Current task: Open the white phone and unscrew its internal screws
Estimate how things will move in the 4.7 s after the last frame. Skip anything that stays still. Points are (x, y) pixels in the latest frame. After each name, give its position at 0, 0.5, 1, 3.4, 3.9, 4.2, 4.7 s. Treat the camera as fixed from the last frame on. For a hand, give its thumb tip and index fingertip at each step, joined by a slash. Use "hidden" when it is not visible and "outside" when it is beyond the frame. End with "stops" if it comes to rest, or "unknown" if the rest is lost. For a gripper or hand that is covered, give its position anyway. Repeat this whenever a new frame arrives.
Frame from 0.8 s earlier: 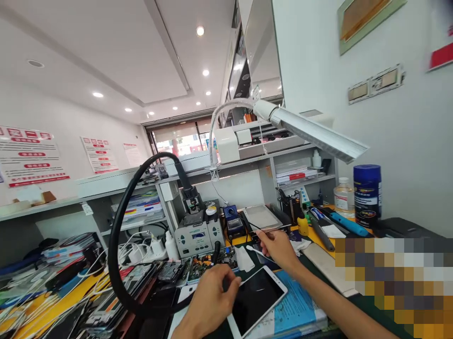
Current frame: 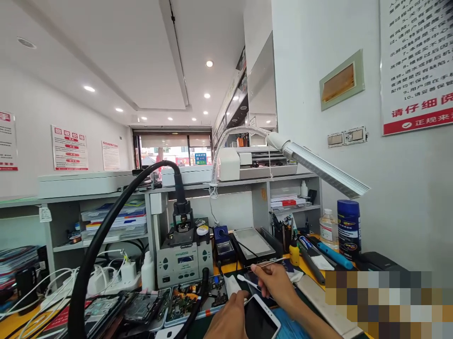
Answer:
white smartphone: (260, 321) (261, 322) (262, 324) hidden (240, 300) (246, 305) (235, 305)
left hand: outside/(249, 294) outside/(252, 300) outside/(253, 306) unknown
right hand: (248, 262)/(258, 281) (249, 265)/(253, 278) (248, 265)/(254, 277) (251, 264)/(251, 271) (251, 261)/(254, 272) (252, 262)/(257, 275) (250, 263)/(261, 280)

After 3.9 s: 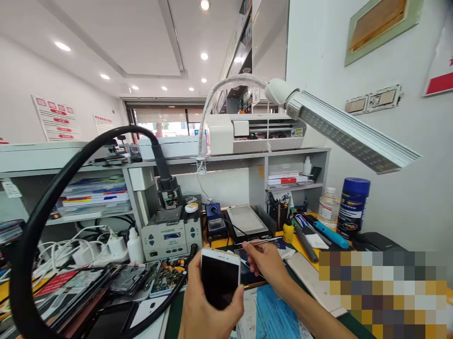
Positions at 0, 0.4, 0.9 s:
left hand: (232, 280)/(207, 249) (236, 293)/(210, 255) (215, 254)/(219, 259)
right hand: (240, 241)/(243, 251) (240, 242)/(245, 255) (238, 244)/(248, 261)

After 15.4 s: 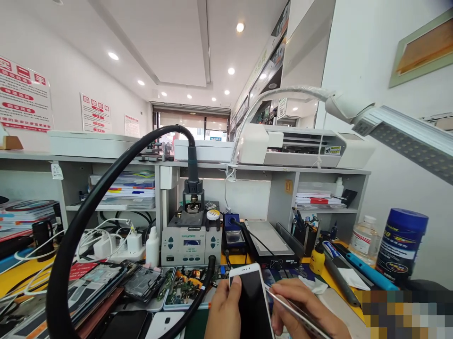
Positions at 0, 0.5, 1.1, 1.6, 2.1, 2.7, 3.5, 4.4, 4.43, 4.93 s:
metal tweezers: hidden (310, 280) (295, 284) (291, 289) stops
small white SIM tray: hidden hidden hidden hidden (256, 294) (256, 293) (261, 306) (267, 306) (268, 306) (262, 305)

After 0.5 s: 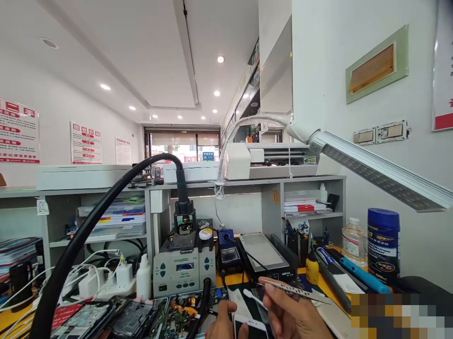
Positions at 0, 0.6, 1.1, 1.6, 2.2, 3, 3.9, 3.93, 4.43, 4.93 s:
metal tweezers: (295, 290) (283, 297) (278, 303) (279, 300) (278, 299) (280, 300) (280, 302) (280, 302) (280, 300) (289, 307)
small white SIM tray: hidden hidden hidden (248, 313) (248, 312) (254, 326) (260, 325) (260, 325) (255, 325) (254, 324)
right hand: (266, 278)/(257, 283) (252, 294)/(251, 298) (250, 301)/(245, 306) (250, 300)/(246, 302) (248, 300)/(246, 315) (252, 304)/(260, 326) (260, 309)/outside (260, 308)/outside (262, 306)/outside (256, 308)/outside

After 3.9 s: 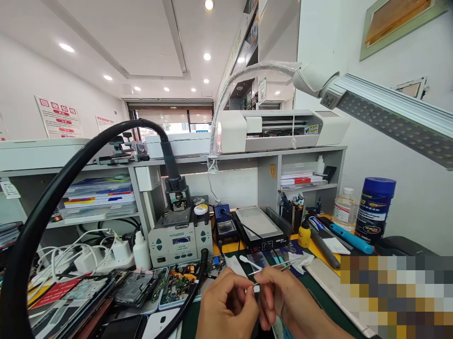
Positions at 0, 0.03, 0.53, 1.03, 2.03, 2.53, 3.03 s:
metal tweezers: (276, 268) (276, 268) (276, 266) (286, 272) (284, 276) (280, 270) (271, 263)
left hand: (251, 287)/(255, 297) (250, 287)/(256, 298) (251, 288)/(253, 290) (249, 285)/(250, 294) (254, 279)/(244, 294) (247, 276)/(241, 290) (251, 269)/(244, 287)
right hand: (257, 275)/(270, 307) (257, 275)/(271, 306) (259, 272)/(270, 302) (252, 275)/(260, 308) (248, 275)/(261, 310) (252, 271)/(255, 282) (253, 263)/(248, 270)

